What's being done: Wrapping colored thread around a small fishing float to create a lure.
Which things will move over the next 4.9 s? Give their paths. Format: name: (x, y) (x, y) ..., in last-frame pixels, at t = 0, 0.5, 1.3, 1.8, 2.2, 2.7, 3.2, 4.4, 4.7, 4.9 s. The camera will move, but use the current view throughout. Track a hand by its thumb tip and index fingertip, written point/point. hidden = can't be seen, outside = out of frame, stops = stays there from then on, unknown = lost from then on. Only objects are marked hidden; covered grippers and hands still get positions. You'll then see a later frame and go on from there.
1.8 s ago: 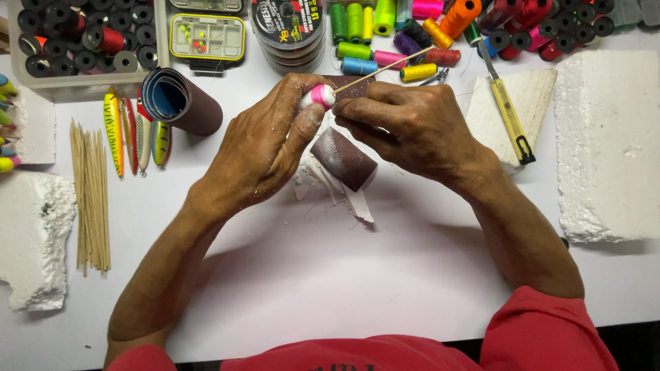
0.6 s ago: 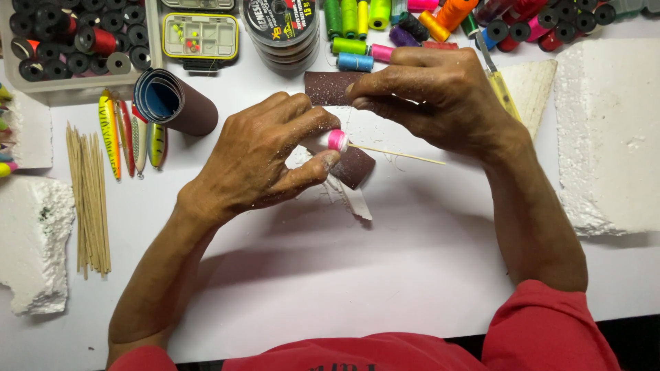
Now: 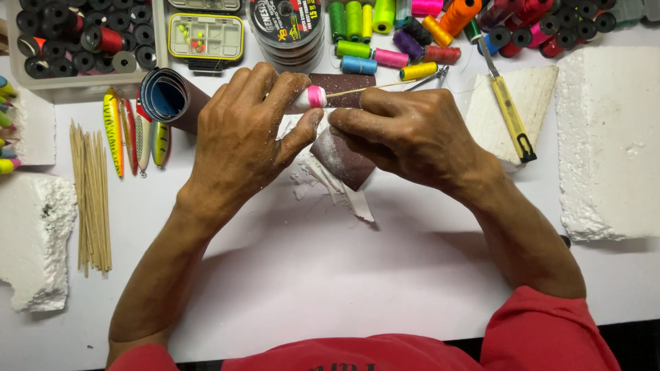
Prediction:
white foam fishing float with pink band and wooden stem: (315, 97) (330, 144) (319, 97) (339, 138) (329, 123) (320, 104) (312, 98) (309, 96) (306, 99) (315, 119)
left hand: (320, 109)/(300, 87) (327, 159)/(317, 136) (322, 111)/(307, 86) (340, 151)/(328, 123) (329, 138)/(329, 108) (320, 115)/(308, 93) (313, 113)/(309, 90) (312, 112)/(311, 97) (311, 112)/(317, 93) (321, 130)/(324, 118)
right hand: (341, 128)/(338, 120) (352, 106)/(349, 97) (339, 129)/(335, 117) (353, 114)/(353, 107) (346, 119)/(340, 112) (339, 136)/(338, 129) (362, 140)/(346, 139) (327, 138)/(321, 99) (370, 88)/(363, 96) (404, 53)/(399, 62)

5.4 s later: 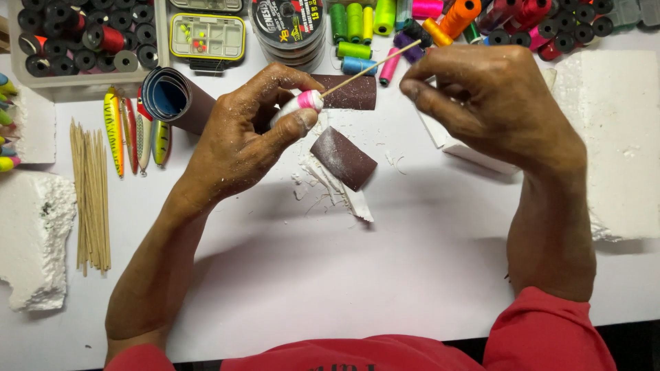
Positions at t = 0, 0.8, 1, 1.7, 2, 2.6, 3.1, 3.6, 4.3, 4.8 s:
white foam fishing float with pink band and wooden stem: (308, 101) (318, 101) (313, 92) (326, 106) (341, 146) (328, 133) (320, 131) (300, 112) (313, 127) (308, 92)
small pink thread spool: (390, 66) (390, 66) (390, 66) (390, 66) (390, 66) (390, 66) (390, 66) (390, 66) (390, 66) (394, 88)
left hand: (315, 110)/(317, 102) (320, 114)/(325, 97) (312, 110)/(320, 86) (329, 119)/(322, 97) (336, 159)/(335, 136) (322, 143)/(315, 126) (307, 140)/(310, 121) (297, 111)/(278, 106) (317, 138)/(314, 100) (310, 98)/(307, 85)
right hand: (407, 87)/(415, 89) (354, 107)/(345, 64) (345, 102)/(337, 92) (355, 117)/(349, 120) (358, 112)/(362, 108) (369, 95)/(371, 92) (387, 102)/(393, 95) (382, 101)/(385, 87) (350, 105)/(344, 95) (347, 136)/(338, 135)

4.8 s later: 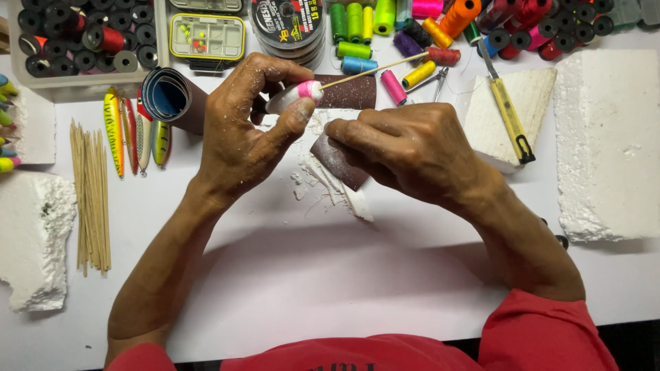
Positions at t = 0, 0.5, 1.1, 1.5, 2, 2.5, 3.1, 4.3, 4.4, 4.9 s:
white foam fishing float with pink band and wooden stem: (307, 92) (324, 127) (329, 162) (312, 139) (304, 119) (320, 102) (342, 147) (297, 120) (302, 126) (309, 118)
small pink thread spool: (393, 87) (392, 80) (392, 80) (392, 80) (392, 84) (393, 89) hidden (383, 124) stops
left hand: (310, 97)/(307, 84) (321, 130)/(313, 117) (328, 166)/(332, 153) (310, 149)/(328, 99) (310, 125)/(318, 106) (318, 107)/(314, 89) (336, 146)/(341, 135) (295, 122)/(284, 114) (293, 139)/(295, 120) (310, 119)/(317, 117)
right hand: (346, 135)/(337, 134) (395, 83)/(366, 108) (354, 99)/(356, 91) (340, 120)/(335, 115) (346, 122)/(339, 118) (354, 153)/(344, 140) (363, 114)/(363, 106) (386, 63)/(394, 62) (382, 55)/(391, 55) (346, 135)/(321, 104)

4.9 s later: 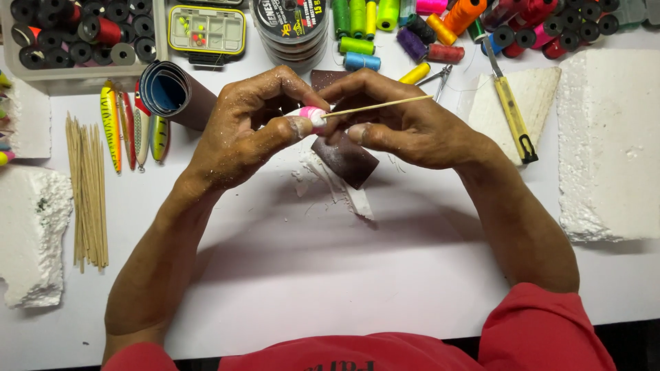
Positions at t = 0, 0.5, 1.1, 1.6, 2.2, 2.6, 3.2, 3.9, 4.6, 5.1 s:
white foam fishing float with pink band and wooden stem: (312, 116) (334, 148) (325, 134) (320, 101) (324, 137) (321, 113) (310, 99) (315, 103) (298, 105) (306, 116)
left hand: (314, 118)/(321, 115) (340, 151)/(339, 148) (326, 145)/(339, 122) (316, 112)/(314, 90) (314, 151)/(310, 131) (322, 123)/(321, 107) (315, 103)/(310, 97) (321, 110)/(315, 97) (293, 117)/(296, 103) (303, 124)/(307, 116)
right hand: (350, 134)/(324, 102) (349, 116)/(349, 107) (343, 121)/(341, 120) (349, 132)/(340, 124) (362, 102)/(357, 98) (381, 88)/(386, 85) (414, 68)/(416, 68) (362, 108)/(353, 99) (394, 65)/(393, 61) (400, 48)/(405, 48)

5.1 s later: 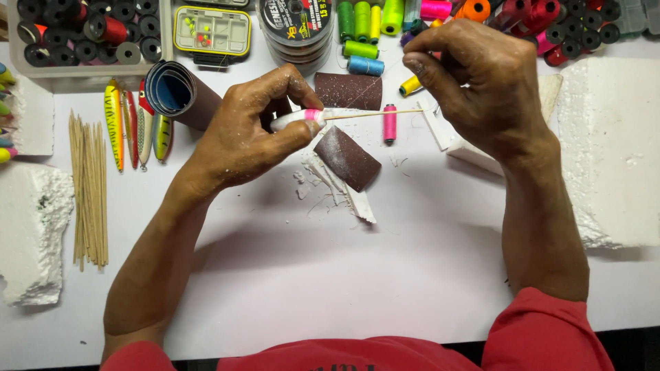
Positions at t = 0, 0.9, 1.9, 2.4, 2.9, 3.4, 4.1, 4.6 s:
white foam fishing float with pink band and wooden stem: (311, 117) (328, 120) (336, 131) (324, 113) (326, 116) (346, 146) (335, 135) (316, 121)
left hand: (309, 125)/(313, 118) (334, 122)/(328, 117) (340, 137)/(333, 130) (326, 127)/(322, 109) (330, 125)/(326, 114) (344, 151)/(349, 137) (343, 143)/(334, 135) (325, 126)/(317, 116)
right hand: (407, 52)/(411, 52) (351, 138)/(336, 86) (401, 117)/(367, 80) (389, 114)/(379, 112) (387, 107)/(379, 99) (392, 116)/(388, 107) (405, 101)/(414, 89) (404, 85)/(404, 78)

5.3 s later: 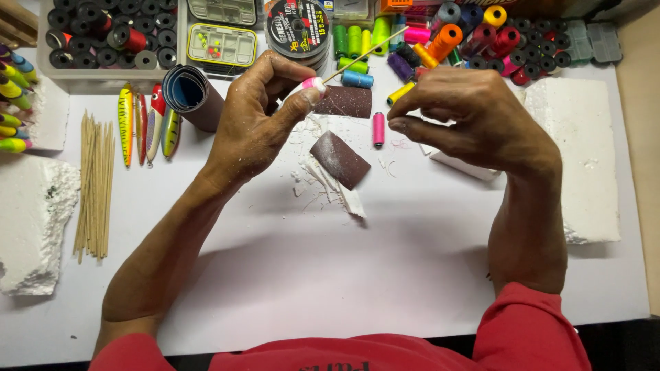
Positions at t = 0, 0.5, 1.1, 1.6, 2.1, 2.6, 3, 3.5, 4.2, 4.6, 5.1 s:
white foam fishing float with pink band and wooden stem: (311, 87) (322, 87) (331, 93) (339, 97) (342, 102) (327, 91) (332, 95) (340, 118) (345, 131) (352, 151) (344, 139)
left hand: (321, 90)/(312, 85) (326, 98)/(320, 82) (341, 110)/(325, 91) (338, 113)/(337, 86) (341, 118)/(346, 84) (333, 109)/(344, 86) (333, 108)/(337, 99) (348, 133)/(330, 119) (349, 142)/(335, 127) (355, 161)/(340, 145) (338, 149)/(353, 112)
right hand: (392, 127)/(394, 116) (340, 117)/(336, 96) (349, 118)/(347, 116) (355, 118)/(352, 113) (354, 126)/(352, 120) (353, 124)/(355, 122) (355, 127)/(355, 125) (367, 110)/(361, 117) (382, 125)/(377, 114) (377, 116)/(373, 107) (357, 112)/(357, 107)

